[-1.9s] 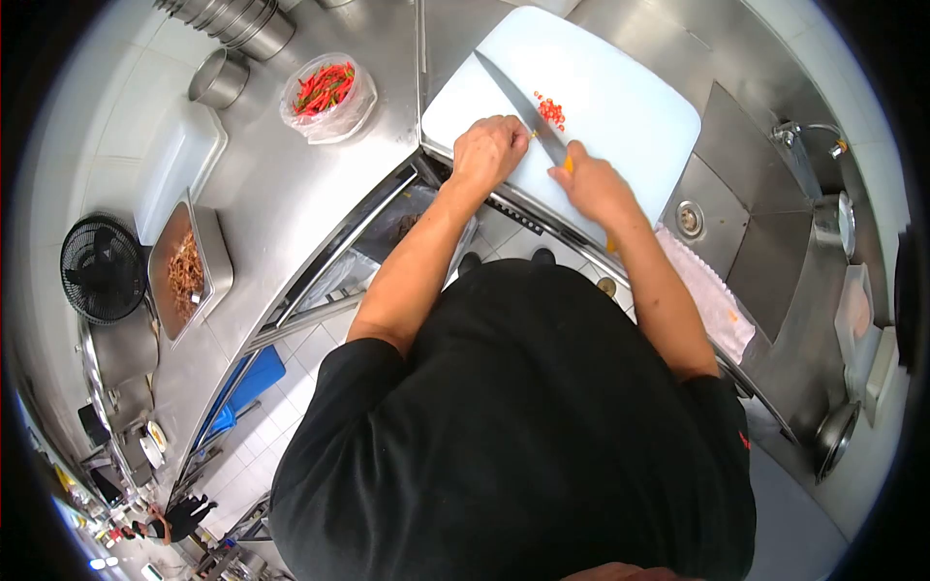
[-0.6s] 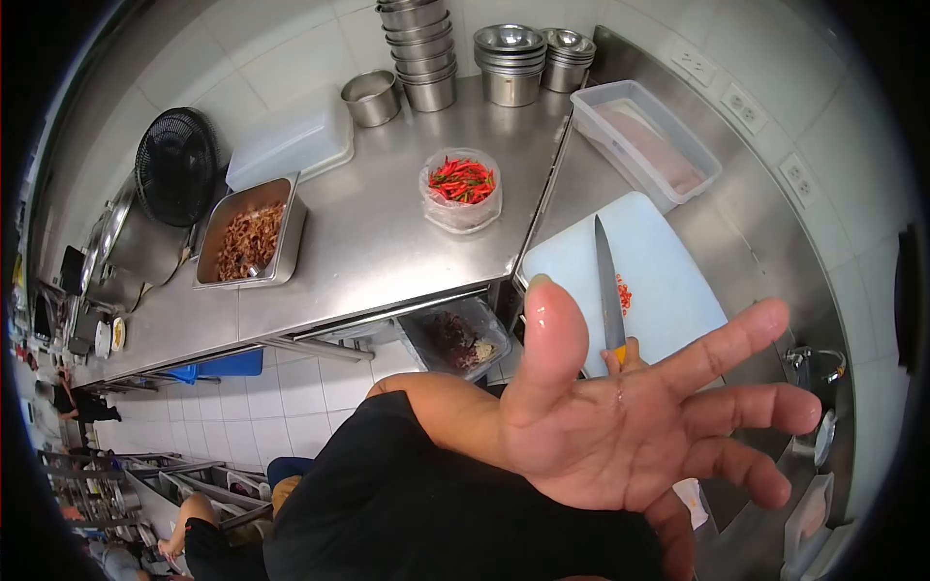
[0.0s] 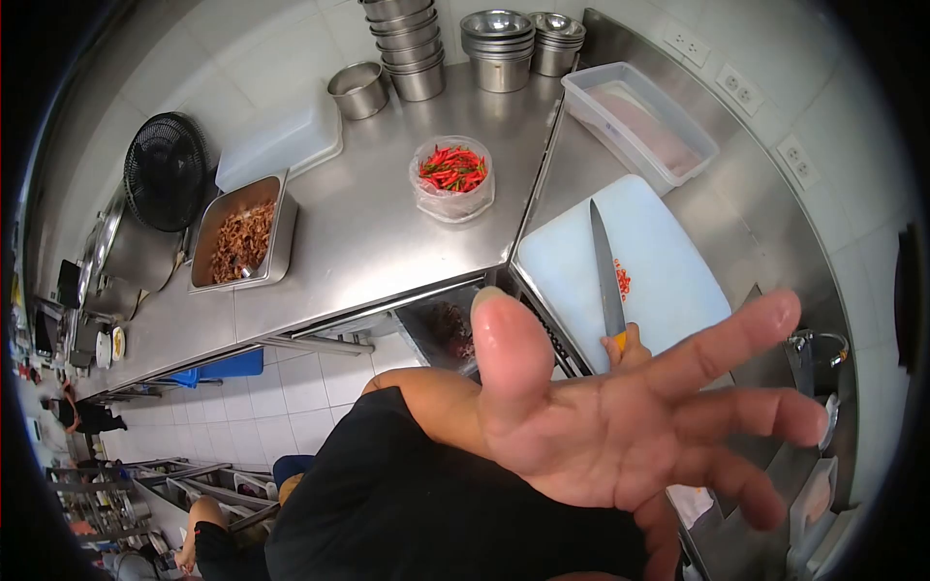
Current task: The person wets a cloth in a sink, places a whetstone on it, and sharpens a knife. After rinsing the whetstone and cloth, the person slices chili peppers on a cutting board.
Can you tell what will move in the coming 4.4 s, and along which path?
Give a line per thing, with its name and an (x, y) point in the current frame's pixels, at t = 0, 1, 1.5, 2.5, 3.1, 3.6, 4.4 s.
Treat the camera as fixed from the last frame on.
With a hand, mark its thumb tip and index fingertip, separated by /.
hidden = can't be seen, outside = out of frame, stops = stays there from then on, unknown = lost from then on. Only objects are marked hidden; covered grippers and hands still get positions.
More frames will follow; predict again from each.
yellow-handled knife: (612, 302) (613, 306) (613, 305) (626, 294) stops
left hand: (466, 293)/(747, 296) (423, 164)/(423, 159) (424, 160)/(421, 155) (593, 296)/(598, 282) (603, 303)/(606, 294) (601, 301)/(601, 294) (599, 299)/(598, 295)
right hand: (596, 333)/(613, 324) (606, 337)/(625, 328) (607, 338)/(626, 327) (622, 332)/(640, 329) (627, 320)/(642, 310) (617, 324)/(633, 315) (618, 321)/(635, 310)

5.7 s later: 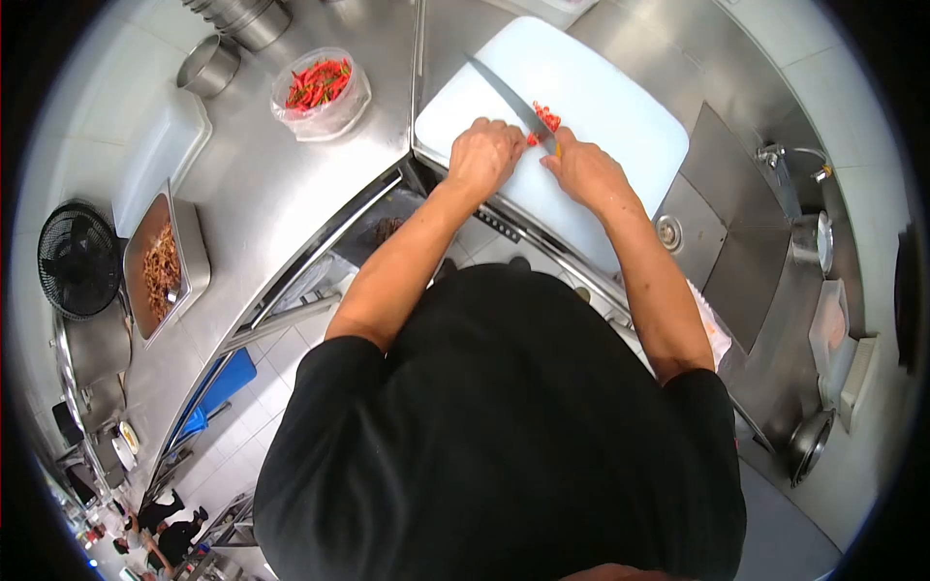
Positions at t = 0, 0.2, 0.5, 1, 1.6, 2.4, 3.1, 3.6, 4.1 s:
red chili pepper: (530, 141) (528, 141) (528, 141) (518, 145) (502, 149) hidden hidden hidden hidden
left hand: (520, 152)/(517, 149) (520, 146)/(518, 143) (520, 144)/(516, 140) (509, 145)/(506, 141) (496, 155)/(491, 152) (391, 222)/(385, 224) (305, 67)/(300, 62) (303, 84)/(302, 84) (309, 85)/(303, 81)
right hand: (548, 165)/(563, 146) (542, 169)/(557, 151) (541, 170)/(558, 150) (544, 165)/(564, 149) (541, 172)/(560, 153) (561, 172)/(576, 151) (558, 176)/(573, 162) stops

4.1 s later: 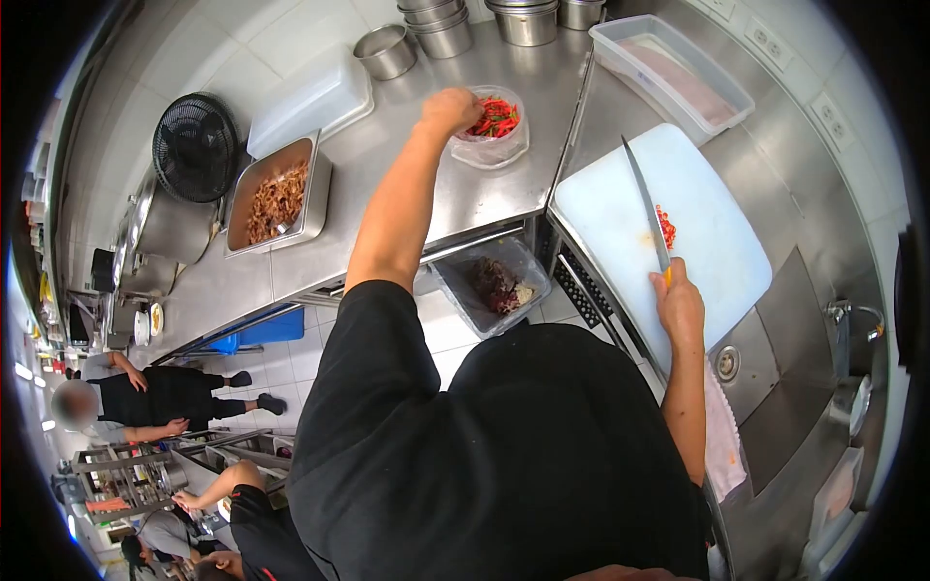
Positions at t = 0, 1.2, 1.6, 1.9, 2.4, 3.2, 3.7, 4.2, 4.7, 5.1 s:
curved red chili pepper: hidden (624, 229) (624, 239) (624, 239) (624, 239) (643, 239) (652, 249) (645, 247) stops
left hand: (480, 113)/(475, 108) (605, 234)/(602, 222) (595, 228)/(592, 223) (600, 227)/(598, 224) (614, 236)/(611, 234) (621, 228)/(625, 223) (629, 235)/(632, 231) stops

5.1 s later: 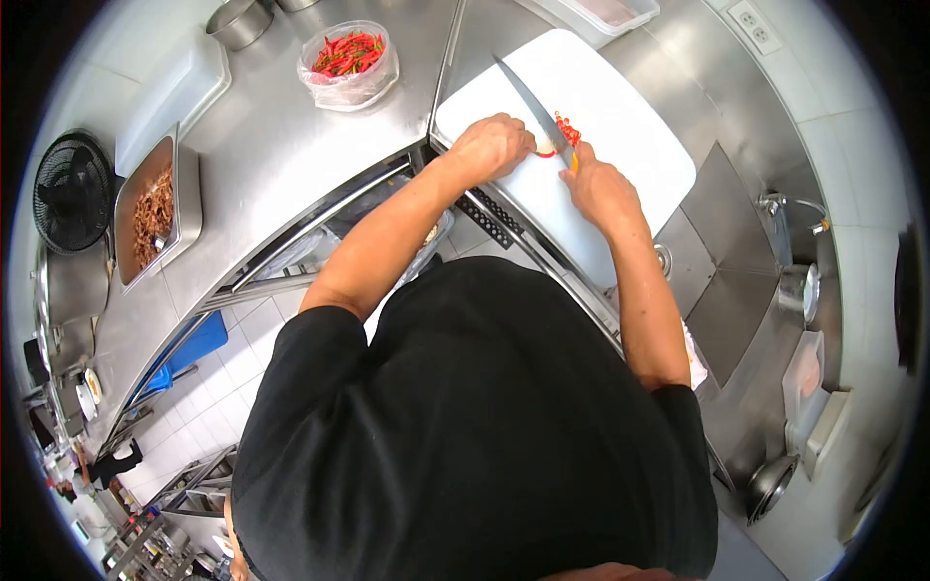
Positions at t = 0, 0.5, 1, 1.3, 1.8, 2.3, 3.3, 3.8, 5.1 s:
yellow-handled knife: (559, 142) (556, 145) (555, 150) (555, 152) (556, 152) (552, 151) (551, 157) (540, 165) (564, 144)
left hand: (525, 149)/(528, 146) (524, 154)/(526, 151) (525, 157)/(526, 153) (527, 158)/(527, 156) (526, 159)/(525, 158) (528, 158)/(525, 158) (529, 157)/(528, 156) (425, 185)/(426, 180) (348, 55)/(338, 52)
right hand: (563, 174)/(581, 162) (560, 177)/(578, 166) (559, 179)/(578, 165) (557, 181)/(576, 167) (558, 181)/(575, 169) (554, 183)/(572, 170) (551, 186)/(570, 172) (549, 195)/(568, 183) (569, 179)/(585, 167)

